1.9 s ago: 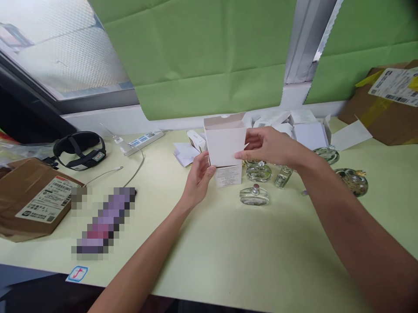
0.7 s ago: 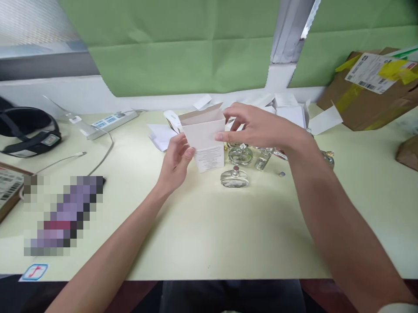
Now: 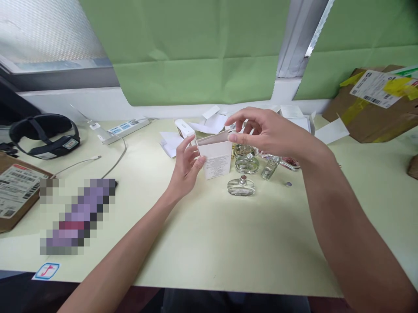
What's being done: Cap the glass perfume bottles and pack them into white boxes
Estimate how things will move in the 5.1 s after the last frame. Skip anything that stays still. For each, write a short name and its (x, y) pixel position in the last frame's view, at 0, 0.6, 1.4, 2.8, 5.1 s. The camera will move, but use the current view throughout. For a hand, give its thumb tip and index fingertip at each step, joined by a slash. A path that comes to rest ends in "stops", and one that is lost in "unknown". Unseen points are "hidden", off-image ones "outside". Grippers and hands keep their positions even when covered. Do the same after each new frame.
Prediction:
left hand: (205, 161)/(196, 137) (206, 162)/(195, 140) (206, 164)/(212, 157) (210, 168)/(220, 161) unknown
right hand: (230, 138)/(225, 129) (225, 142)/(224, 139) (222, 146)/(221, 148) (226, 146)/(233, 156) unknown

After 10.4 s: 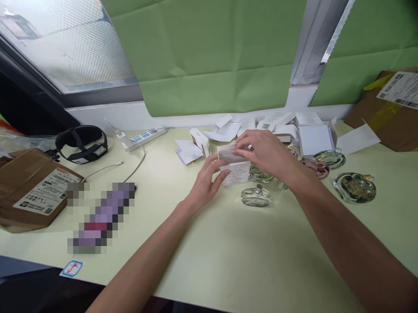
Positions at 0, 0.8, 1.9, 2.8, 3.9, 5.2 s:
white cardboard box liner: (231, 156) (229, 157) (230, 161) (225, 157) (224, 161) hidden
clear round glass perfume bottle: (257, 197) (257, 197) (257, 197) (254, 197) hidden (238, 159)
left hand: (227, 174)/(230, 165) (226, 172)/(224, 167) (228, 174)/(229, 172) (223, 169)/(223, 168) (226, 172)/(228, 171) (231, 178)/(235, 174)
right hand: (236, 151)/(237, 156) (235, 148)/(235, 150) (240, 154)/(234, 147) (263, 203)/(258, 189) unknown

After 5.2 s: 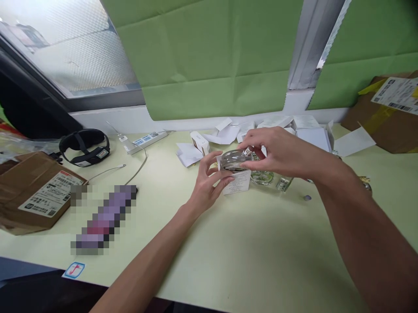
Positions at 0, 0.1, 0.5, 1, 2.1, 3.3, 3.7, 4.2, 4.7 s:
white printed perfume box: (236, 180) (236, 180) (237, 180) (238, 182) (229, 198) (229, 198) (229, 198) (229, 198) (235, 190)
clear round glass perfume bottle: (237, 161) (237, 161) (236, 163) (236, 163) (279, 148) (258, 157) (263, 149) (261, 149) (260, 142)
silver perfume cap: hidden hidden hidden hidden (234, 165) (259, 131) (263, 124) (264, 129) (267, 118)
left hand: (230, 179)/(234, 176) (231, 179)/(234, 175) (233, 181)/(222, 166) (233, 180)/(224, 162) (235, 170)/(233, 166) (267, 135)/(263, 132) (263, 160)/(264, 115) (241, 160)/(237, 138) (229, 178)/(224, 178)
right hand: (242, 167)/(238, 157) (242, 167)/(238, 157) (243, 170)/(236, 162) (242, 168)/(238, 157) (283, 150)/(284, 136) (260, 155)/(247, 117) (266, 146)/(255, 111) (264, 145)/(257, 109) (264, 137)/(261, 103)

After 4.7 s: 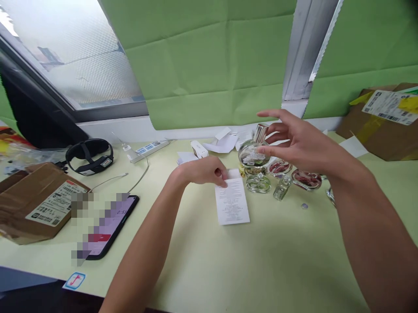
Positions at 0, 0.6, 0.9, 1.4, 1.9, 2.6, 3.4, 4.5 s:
white printed perfume box: (232, 200) (238, 189) stops
clear round glass perfume bottle: (253, 155) (241, 161) (239, 168) (235, 172) (236, 173) (236, 174) (235, 180) (236, 183)
silver perfume cap: (260, 133) (252, 138) (248, 150) (245, 157) (244, 162) (242, 167) (242, 175) (236, 179)
left hand: (227, 187)/(223, 187) (237, 185)/(236, 187) unknown
right hand: (258, 150)/(254, 119) (249, 157)/(240, 135) (245, 169)/(241, 153) (244, 172)/(240, 163) unknown

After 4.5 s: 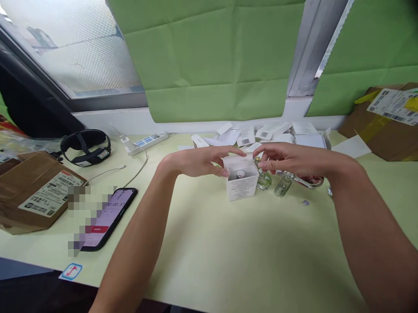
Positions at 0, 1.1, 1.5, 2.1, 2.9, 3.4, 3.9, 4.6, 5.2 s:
left hand: (232, 174)/(247, 157) (238, 176)/(250, 165) (239, 178)/(250, 159) (238, 180)/(245, 170) (238, 179)/(243, 173) (237, 179)/(242, 171) (237, 181)/(243, 172) stops
right hand: (259, 166)/(252, 162) (251, 170)/(259, 174) (253, 177)/(256, 175) (248, 167)/(243, 172) (248, 173)/(245, 175) (249, 173)/(243, 176) (249, 174)/(244, 175) (250, 175)/(243, 174) (250, 176)/(246, 177)

